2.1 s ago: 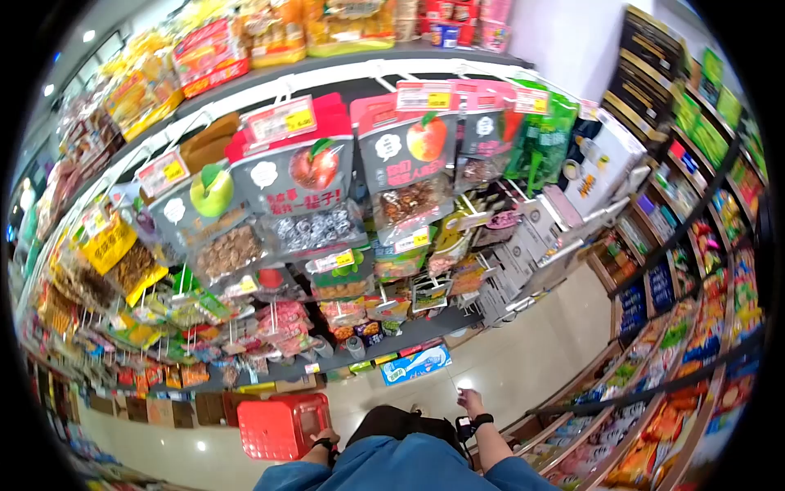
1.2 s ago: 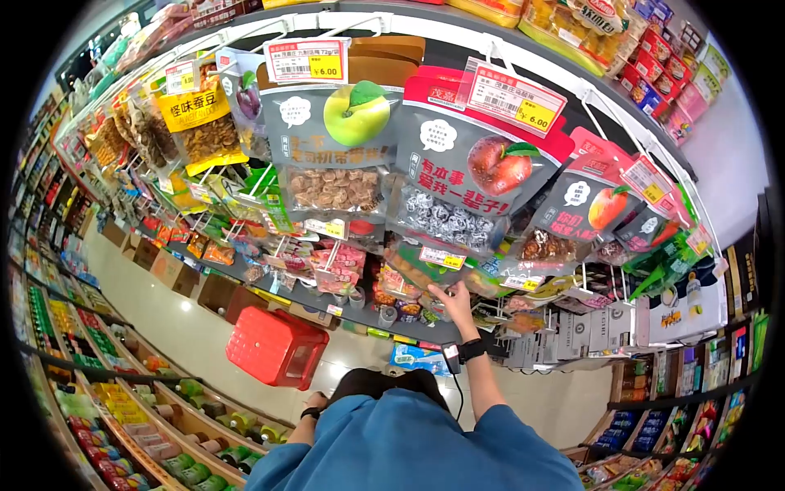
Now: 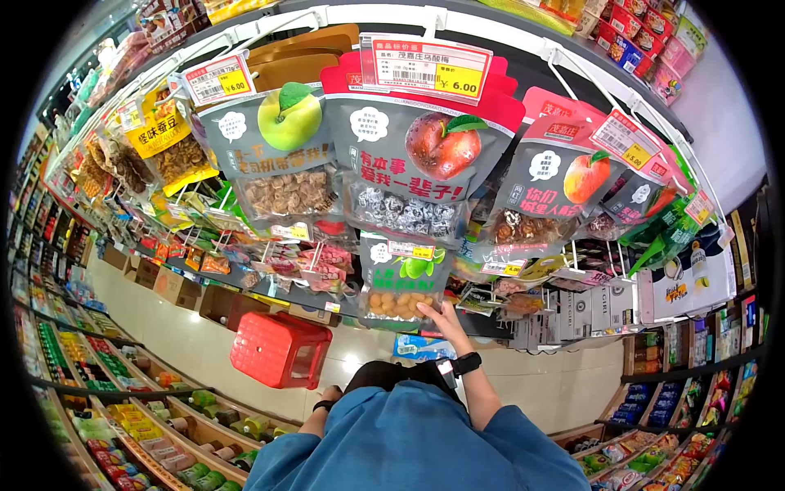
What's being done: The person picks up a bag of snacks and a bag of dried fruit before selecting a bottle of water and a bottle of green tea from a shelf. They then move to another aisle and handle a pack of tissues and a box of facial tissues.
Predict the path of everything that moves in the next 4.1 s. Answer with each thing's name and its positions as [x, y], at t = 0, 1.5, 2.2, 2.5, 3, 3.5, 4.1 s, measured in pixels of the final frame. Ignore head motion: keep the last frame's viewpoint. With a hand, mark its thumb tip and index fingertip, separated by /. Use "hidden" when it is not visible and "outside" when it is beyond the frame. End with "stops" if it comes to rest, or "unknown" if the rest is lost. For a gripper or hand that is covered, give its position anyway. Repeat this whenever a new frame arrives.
grey and green bag of green plums: [402, 282] [403, 282] [403, 283] [404, 283] [405, 282] [399, 264] [399, 264]
right hand: [419, 306]/[417, 301] [421, 305]/[418, 301] [422, 305]/[418, 299] [422, 305]/[418, 300] [423, 306]/[420, 301] [444, 303]/[452, 295] [426, 250]/[462, 216]

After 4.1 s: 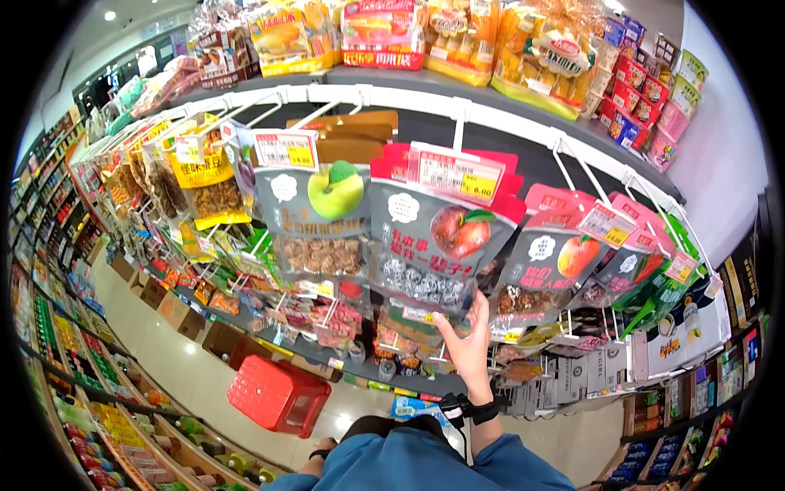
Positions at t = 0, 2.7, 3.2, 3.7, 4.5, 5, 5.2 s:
grey and red bag of dried plums: [435, 239] [435, 262] [439, 263] [433, 259] [431, 243] [435, 267] [436, 271]
right hand: [438, 316]/[470, 289] [453, 341]/[461, 328] [453, 341]/[460, 331] [450, 329]/[457, 334] [442, 315]/[448, 316] [450, 348]/[453, 344] [449, 351]/[456, 352]

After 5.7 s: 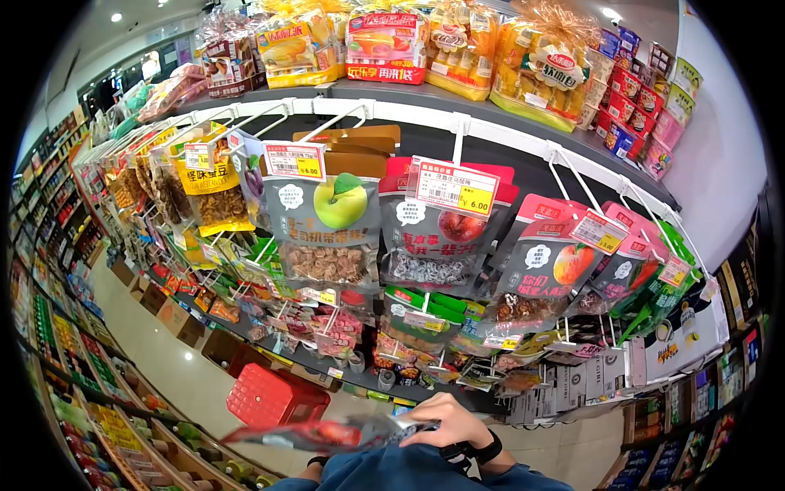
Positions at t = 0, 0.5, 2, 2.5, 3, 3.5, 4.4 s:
grey and red bag of dried plums: [334, 433] [401, 306] [440, 267] [435, 271] [442, 270] [437, 272] [436, 268]
right hand: [406, 442]/[399, 420] [434, 374]/[456, 383] [457, 337]/[462, 344] [452, 337]/[457, 340] [459, 342]/[463, 341] [455, 342]/[456, 342] [456, 343]/[458, 346]

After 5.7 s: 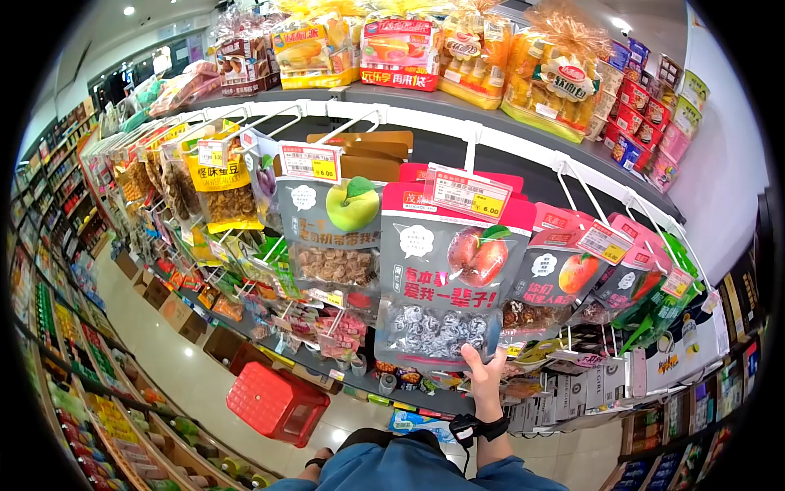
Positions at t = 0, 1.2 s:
grey and red bag of dried plums: [446, 277] [451, 249]
left hand: [340, 455]/[335, 453] [339, 474]/[335, 475]
right hand: [464, 346]/[466, 348] [397, 366]/[387, 370]

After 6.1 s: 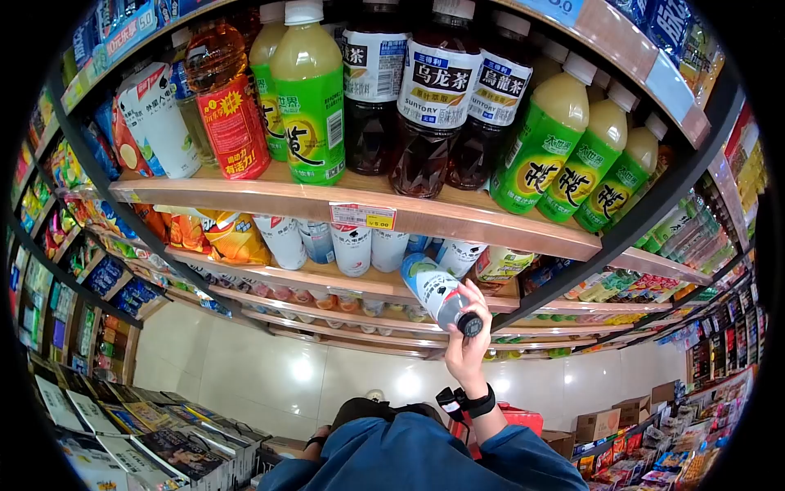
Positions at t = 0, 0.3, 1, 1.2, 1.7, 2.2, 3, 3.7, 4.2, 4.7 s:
water bottle with white and blue label and dark cap: [438, 292] [446, 296] [426, 372] [426, 367] [430, 371] [407, 311] [416, 267] [424, 259] [416, 265] [420, 265]
right hand: [451, 320]/[465, 309] [457, 324]/[474, 314] [435, 375]/[444, 359] [430, 375]/[439, 359] [435, 382]/[439, 358] [483, 350]/[493, 320] [520, 341]/[533, 322] [516, 341]/[522, 328] [514, 342]/[515, 338] [495, 344]/[496, 338]

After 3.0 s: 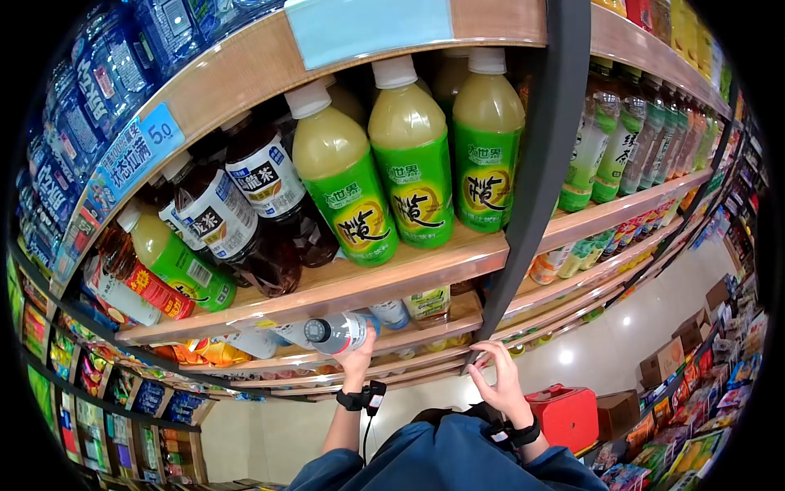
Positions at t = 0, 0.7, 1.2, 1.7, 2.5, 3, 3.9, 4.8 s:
left hand: [371, 325]/[349, 317] [373, 319]/[330, 308] [372, 329]/[319, 321] [312, 324]/[265, 332] [314, 310]/[304, 298] [316, 309]/[299, 295] [308, 308]/[292, 291] [308, 304]/[282, 291]
right hand: [471, 368]/[477, 346] [471, 367]/[471, 353] [467, 371]/[466, 366] [446, 378]/[446, 372] [442, 392]/[438, 387] [367, 356]/[366, 327] [329, 316]/[338, 303] [420, 319]/[461, 283]

